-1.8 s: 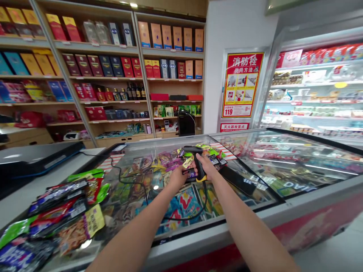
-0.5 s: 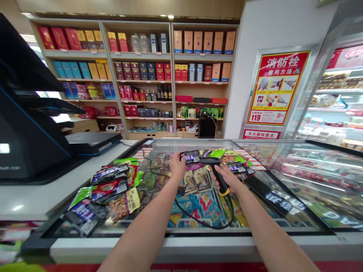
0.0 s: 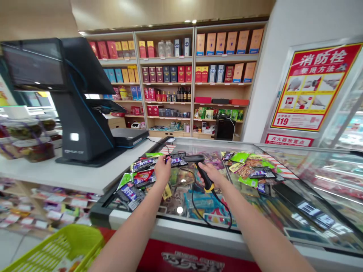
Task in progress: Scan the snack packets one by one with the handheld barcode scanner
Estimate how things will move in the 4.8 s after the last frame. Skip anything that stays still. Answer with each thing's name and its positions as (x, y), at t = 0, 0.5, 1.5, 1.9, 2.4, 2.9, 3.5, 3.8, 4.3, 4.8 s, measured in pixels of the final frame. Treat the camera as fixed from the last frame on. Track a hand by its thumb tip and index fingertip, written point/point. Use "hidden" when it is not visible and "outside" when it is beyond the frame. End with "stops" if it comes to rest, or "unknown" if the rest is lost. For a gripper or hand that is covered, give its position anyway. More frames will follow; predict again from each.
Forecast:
black and yellow barcode scanner: (201, 169) (173, 178) (257, 169) (258, 170) (255, 175) (253, 176) (221, 171) (189, 175) (170, 179) (211, 169)
purple and black snack packet: (176, 160) (151, 181) (154, 183) stops
yellow and brown snack packet: (253, 162) (253, 162) (242, 166) (244, 167) (222, 158) (220, 158) (194, 156) (155, 165) (145, 172) (145, 172)
left hand: (170, 160)/(168, 158) (141, 176)/(141, 174) (238, 168)/(227, 164) (234, 169)/(230, 167) (210, 155)/(210, 155) (211, 155)/(211, 155) (185, 153)/(185, 152) (149, 162)/(148, 160) (139, 167)/(136, 163) (187, 159)/(185, 154)
right hand: (196, 163)/(199, 169) (165, 173)/(171, 178) (253, 160)/(253, 171) (255, 163)/(255, 171) (248, 168)/(249, 173) (246, 170)/(249, 175) (216, 165)/(218, 171) (182, 169)/(186, 175) (161, 173)/(165, 177) (205, 162)/(208, 169)

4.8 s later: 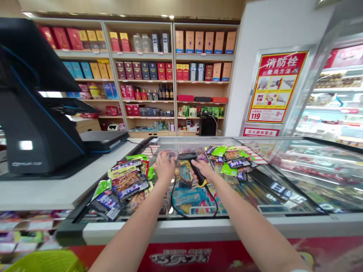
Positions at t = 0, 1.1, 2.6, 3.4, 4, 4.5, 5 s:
black and yellow barcode scanner: (195, 165) (238, 162) (235, 165) (173, 168) (153, 173) (201, 163) (238, 163)
purple and black snack packet: (209, 151) (206, 153) (211, 151) (141, 159) (126, 167) stops
left hand: (172, 158)/(169, 154) (199, 151)/(200, 152) (201, 150)/(202, 150) (132, 155)/(133, 155) (117, 164)/(116, 161) (180, 155)/(176, 152) (220, 157)/(211, 156)
right hand: (189, 160)/(192, 166) (235, 155)/(235, 162) (231, 160)/(233, 165) (167, 162)/(170, 168) (144, 167)/(150, 173) (196, 156)/(199, 163) (235, 156)/(233, 162)

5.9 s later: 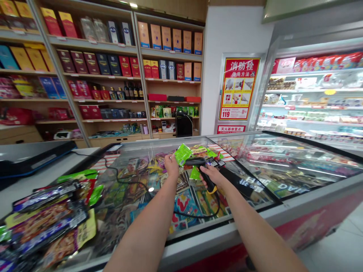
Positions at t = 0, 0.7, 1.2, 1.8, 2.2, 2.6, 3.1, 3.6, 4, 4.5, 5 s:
black and yellow barcode scanner: (204, 172) (203, 173) (168, 177) (106, 194) (140, 180) (186, 166) (195, 163) (198, 162) (198, 163) (196, 164) (169, 171)
bright green snack packet: (183, 154) (181, 154) (137, 161) (79, 185) (96, 187) stops
purple and black snack packet: (176, 157) (176, 157) (176, 157) (176, 157) (176, 157) (176, 155) (176, 152) (175, 152) (173, 153) (172, 155) (134, 163)
left hand: (172, 156)/(173, 156) (169, 156)/(170, 156) (120, 166)/(122, 164) (58, 188)/(56, 183) (110, 168)/(110, 164) (167, 162)/(166, 158) (177, 157)/(172, 155) (171, 152)/(169, 152) (168, 153)/(166, 153) (168, 154)/(166, 153) (127, 163)/(125, 162)
right hand: (197, 167)/(200, 170) (196, 169)/(199, 172) (161, 171)/(166, 176) (92, 190)/(103, 193) (131, 175)/(138, 180) (180, 159)/(183, 168) (191, 158)/(193, 164) (193, 156)/(195, 161) (192, 157)/(194, 163) (191, 159)/(195, 164) (162, 164)/(166, 172)

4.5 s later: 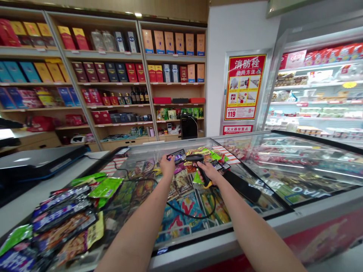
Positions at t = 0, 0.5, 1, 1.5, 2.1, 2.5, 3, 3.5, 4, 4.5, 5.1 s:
black and yellow barcode scanner: (201, 167) (174, 174) (110, 198) (143, 185) (214, 168) (219, 168) (217, 173) (214, 174) (161, 181) (114, 195) (176, 176)
purple and black snack packet: (177, 157) (140, 166) (80, 191) (71, 200) stops
purple and black snack packet: (207, 172) (207, 172) (207, 172) (207, 172) (207, 172) (205, 164) (188, 157) (186, 158) (138, 166) (114, 199) (114, 199)
left hand: (173, 157)/(171, 156) (134, 166)/(132, 165) (73, 188)/(70, 185) (115, 170)/(112, 165) (203, 168)/(196, 167) (199, 165)/(196, 162) (181, 156)/(181, 157) (180, 157)/(179, 157) (129, 166)/(129, 167) (70, 185)/(63, 179) (155, 165)/(155, 161)
right hand: (195, 162)/(199, 167) (167, 167)/(170, 175) (100, 191)/(106, 197) (134, 177)/(139, 185) (209, 161)/(210, 168) (217, 161)/(217, 168) (212, 166)/(215, 176) (209, 167)/(210, 173) (154, 174)/(160, 180) (99, 192)/(109, 194) (169, 168)/(174, 175)

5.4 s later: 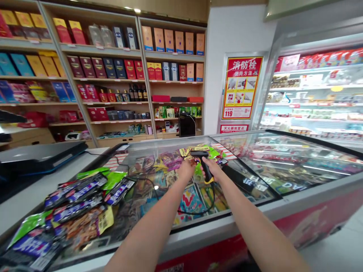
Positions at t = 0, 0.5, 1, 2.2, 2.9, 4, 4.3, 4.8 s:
black and yellow barcode scanner: (204, 164) (210, 161) (207, 167) (179, 170) (114, 189) (210, 161) (211, 158) (208, 163)
bright green snack packet: (198, 170) (200, 168) (184, 153) (151, 159) (85, 183) stops
yellow and brown snack packet: hidden hidden hidden (199, 156) (199, 156) (195, 153) (198, 153) (178, 153)
left hand: (194, 166)/(191, 164) (198, 175)/(193, 169) (178, 153)/(176, 154) (144, 160)/(142, 161) (71, 182)/(61, 178) (198, 155)/(193, 152) (201, 157)/(194, 153) (178, 154)/(177, 153)
right hand: (200, 157)/(201, 164) (207, 155)/(207, 160) (202, 162)/(204, 166) (172, 165)/(177, 171) (100, 186)/(110, 189) (207, 153)/(208, 162) (208, 151)/(208, 158) (204, 157)/(206, 165)

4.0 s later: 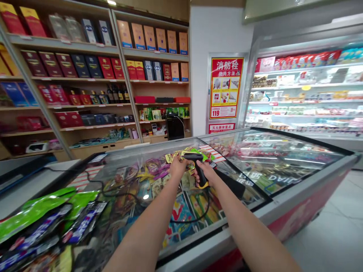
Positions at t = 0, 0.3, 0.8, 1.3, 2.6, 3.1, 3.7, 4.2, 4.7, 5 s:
black and yellow barcode scanner: (198, 167) (199, 165) (197, 170) (194, 176) (100, 206) (111, 200) (191, 170) (197, 166) (195, 169) (194, 175)
yellow and brown snack packet: (183, 159) (185, 158) (163, 161) (161, 164) (35, 199) (29, 207) (22, 217) stops
purple and black snack packet: hidden hidden hidden hidden (180, 169) (180, 169) (180, 169) (181, 163) (167, 164) (163, 166)
left hand: (186, 160)/(180, 158) (189, 162)/(181, 158) (164, 161)/(163, 160) (161, 165)/(159, 163) (39, 204)/(35, 207) (42, 198)/(23, 193) (172, 169)/(167, 165) (183, 167)/(177, 163) (160, 164)/(161, 167) (156, 167)/(157, 170)
right hand: (195, 159)/(196, 168) (195, 157)/(196, 164) (192, 164)/(194, 172) (188, 171)/(193, 175) (84, 202)/(96, 206) (97, 197)/(107, 199) (185, 165)/(186, 171) (193, 161)/(195, 167) (191, 165)/(192, 168) (188, 171)/(192, 174)

